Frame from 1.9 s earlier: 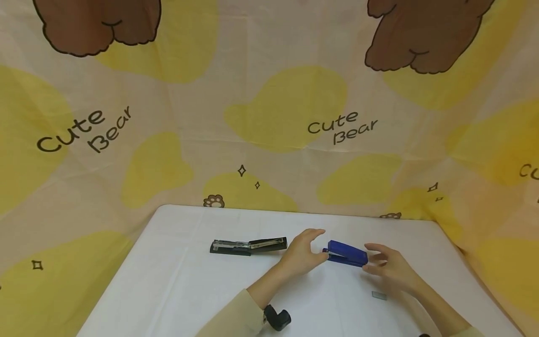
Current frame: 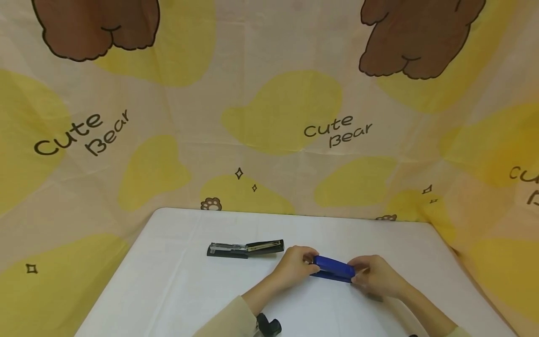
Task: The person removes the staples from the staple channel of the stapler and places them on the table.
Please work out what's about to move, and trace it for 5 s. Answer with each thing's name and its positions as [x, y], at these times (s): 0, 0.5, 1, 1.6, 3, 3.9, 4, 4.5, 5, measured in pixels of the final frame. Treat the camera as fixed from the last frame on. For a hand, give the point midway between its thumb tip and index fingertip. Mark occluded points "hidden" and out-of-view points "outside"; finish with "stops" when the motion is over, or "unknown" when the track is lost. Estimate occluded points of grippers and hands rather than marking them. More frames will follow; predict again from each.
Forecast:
blue stapler: [332, 269] [327, 276] [321, 282] [312, 290] [295, 303] stops
left hand: [317, 264] [311, 272] [305, 279] [294, 288] [269, 300] [270, 308] stops
right hand: [347, 276] [342, 281] [338, 289] [329, 298] [306, 304] [280, 301] stops

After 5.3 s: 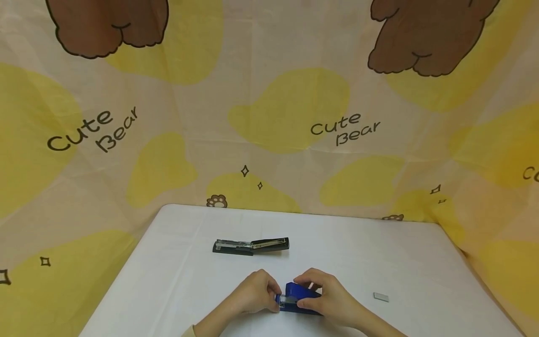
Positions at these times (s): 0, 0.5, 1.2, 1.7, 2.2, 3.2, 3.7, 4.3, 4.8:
blue stapler: [299, 299] [302, 300] [305, 301] [306, 302] [308, 302] [317, 302] [322, 302] stops
right hand: [291, 295] [296, 293] [310, 292] [318, 291] [327, 292] [344, 293] [349, 299] [353, 309] [353, 309]

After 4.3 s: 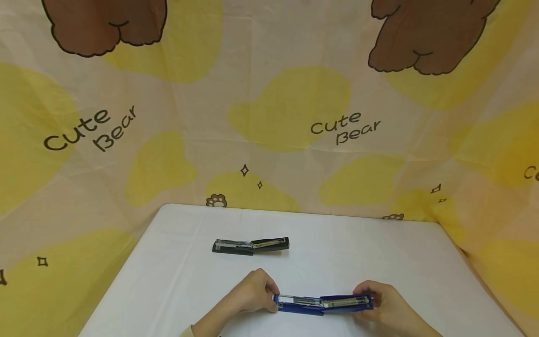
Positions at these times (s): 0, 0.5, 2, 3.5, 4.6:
right hand: [354, 309] [353, 309] [300, 302] [289, 303] [289, 302]

